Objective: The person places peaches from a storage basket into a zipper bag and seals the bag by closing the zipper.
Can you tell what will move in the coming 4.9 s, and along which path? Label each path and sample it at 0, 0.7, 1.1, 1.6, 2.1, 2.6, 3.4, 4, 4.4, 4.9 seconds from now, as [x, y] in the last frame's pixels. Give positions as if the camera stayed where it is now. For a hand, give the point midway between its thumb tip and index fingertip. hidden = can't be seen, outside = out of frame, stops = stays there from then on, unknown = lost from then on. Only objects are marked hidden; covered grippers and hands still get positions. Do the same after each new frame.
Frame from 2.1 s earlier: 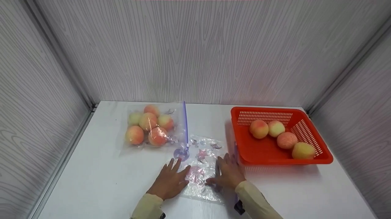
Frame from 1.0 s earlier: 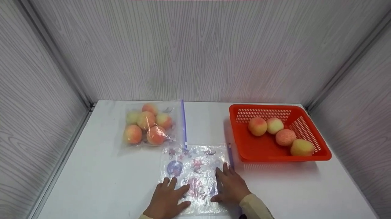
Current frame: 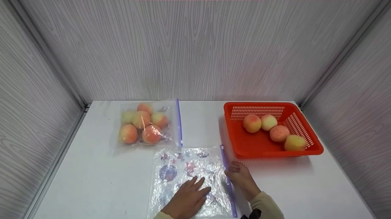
clear printed zipper bag: [191, 181] [187, 182] [186, 183] [185, 184] [181, 185] [178, 186] [176, 185] [188, 181] [188, 183] [191, 186]
left hand: [205, 189] [203, 190] [202, 190] [207, 185] [212, 166] [206, 162] [205, 169] [177, 163] [172, 165] [184, 169]
right hand: [226, 163] [218, 167] [217, 166] [220, 163] [214, 162] [206, 162] [207, 167] [224, 165] [226, 165] [223, 166]

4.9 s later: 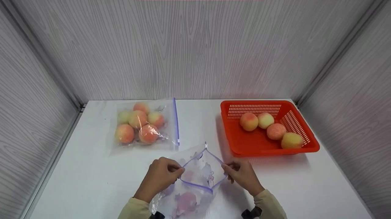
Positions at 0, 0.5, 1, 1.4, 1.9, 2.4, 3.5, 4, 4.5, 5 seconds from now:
clear printed zipper bag: [188, 186] [189, 185] [190, 185] [193, 182] [193, 182] [192, 182] [191, 182] [191, 183] [191, 183] [180, 186]
large yellow peach: [292, 141] [292, 141] [292, 141] [292, 141] [292, 141] [288, 140] [288, 124] [255, 132] [226, 153] [213, 176]
left hand: [181, 168] [188, 166] [191, 169] [194, 164] [193, 164] [194, 164] [192, 164] [193, 164] stops
right hand: [220, 165] [218, 169] [220, 165] [239, 148] [289, 121] [284, 136] [286, 117] [258, 126] [226, 148] [220, 152]

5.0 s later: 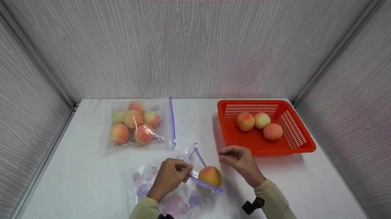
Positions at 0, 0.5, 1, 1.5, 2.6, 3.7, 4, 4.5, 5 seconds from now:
clear printed zipper bag: [176, 187] [174, 185] [173, 183] [173, 183] [188, 178] [194, 174] [196, 173] [193, 171] [192, 172]
large yellow peach: [210, 177] [206, 177] [206, 177] [206, 177] [183, 192] [179, 186] stops
left hand: [191, 166] [191, 166] [191, 166] [190, 166] [176, 158] [185, 154] [186, 155] [183, 156] [182, 158]
right hand: [216, 153] [213, 162] [206, 162] [204, 162] [207, 150] [225, 149] [227, 147] [269, 114] unknown

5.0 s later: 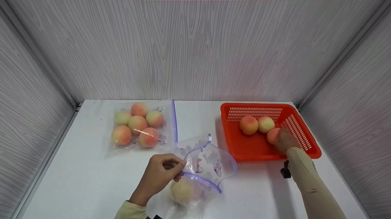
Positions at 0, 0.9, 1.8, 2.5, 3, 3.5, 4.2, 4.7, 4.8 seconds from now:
pink peach: [274, 139] [271, 141] [264, 132] [235, 156] [227, 163] [203, 183] [194, 179] [194, 174] [194, 174]

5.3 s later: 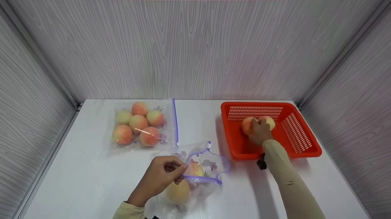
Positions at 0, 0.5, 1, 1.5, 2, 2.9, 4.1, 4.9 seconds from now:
red and yellow peach: [249, 126] [247, 132] [246, 137] [251, 133] [243, 141] [222, 164] [211, 171] [212, 167]
right hand: [249, 124] [244, 128] [243, 134] [248, 128] [245, 136] [225, 157] [260, 122] [261, 125]

